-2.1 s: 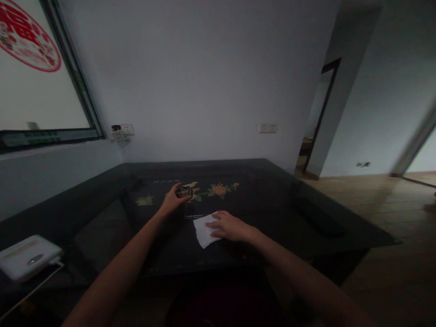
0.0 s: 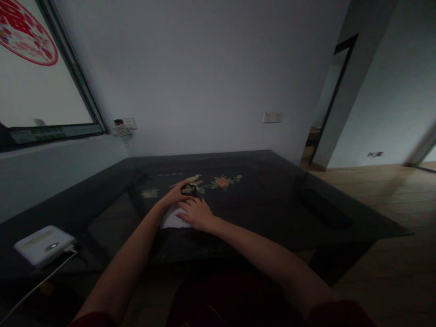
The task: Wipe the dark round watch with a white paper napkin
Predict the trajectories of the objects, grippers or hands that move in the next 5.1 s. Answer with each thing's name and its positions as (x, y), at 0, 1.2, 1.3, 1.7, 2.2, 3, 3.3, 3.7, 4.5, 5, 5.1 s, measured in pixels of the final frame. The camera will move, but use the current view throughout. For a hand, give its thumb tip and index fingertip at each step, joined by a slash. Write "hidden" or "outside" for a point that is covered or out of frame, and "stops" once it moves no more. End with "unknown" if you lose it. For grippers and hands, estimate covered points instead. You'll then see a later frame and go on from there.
left hand: (192, 197)/(191, 182) (233, 215)/(231, 217) stops
right hand: (177, 214)/(179, 203) (221, 201)/(229, 209) stops

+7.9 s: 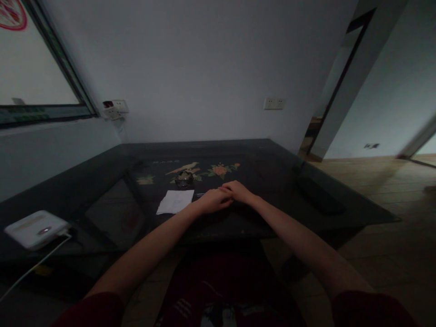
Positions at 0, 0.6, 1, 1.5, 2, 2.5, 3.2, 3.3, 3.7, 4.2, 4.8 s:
small dark round glassy object (watch or ashtray): (185, 180) (185, 180) (185, 177) (187, 179) (189, 178) (204, 180) (215, 183) stops
white paper napkin: (175, 202) (175, 202) (175, 202) (178, 201) (185, 201) (207, 201) (214, 206) (216, 205) (230, 185) (230, 174) (225, 180)
left hand: (230, 202)/(229, 204) (224, 194)/(225, 198) (187, 168)/(187, 167) (189, 175)/(187, 170) (193, 183)/(189, 171) (208, 186)/(201, 170) (216, 193)/(214, 172) (215, 193)/(214, 173) (215, 195)/(213, 179) stops
right hand: (219, 189)/(226, 196) (220, 189)/(224, 196) (211, 191)/(215, 196) (184, 203)/(185, 193) (196, 204)/(194, 195) (220, 195)/(217, 188) (221, 198)/(225, 196) (221, 195)/(224, 193) (231, 178)/(230, 172) (232, 170)/(233, 169) (226, 178)/(227, 175)

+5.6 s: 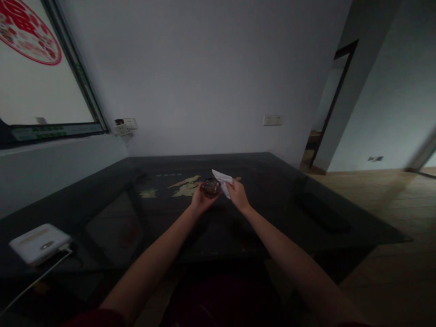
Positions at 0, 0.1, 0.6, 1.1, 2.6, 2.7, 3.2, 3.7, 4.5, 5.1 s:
white paper napkin: (223, 182) (217, 180) (214, 188) (215, 193) (214, 197) (213, 197) (215, 192) (214, 196) stops
right hand: (226, 184)/(220, 180) (224, 188)/(216, 182) (210, 201)/(207, 192) (210, 195)/(208, 190) (208, 191)/(207, 193) (208, 191)/(206, 195) (215, 201)/(213, 196) (212, 201)/(210, 202) (214, 200)/(209, 195) (213, 202)/(208, 202)

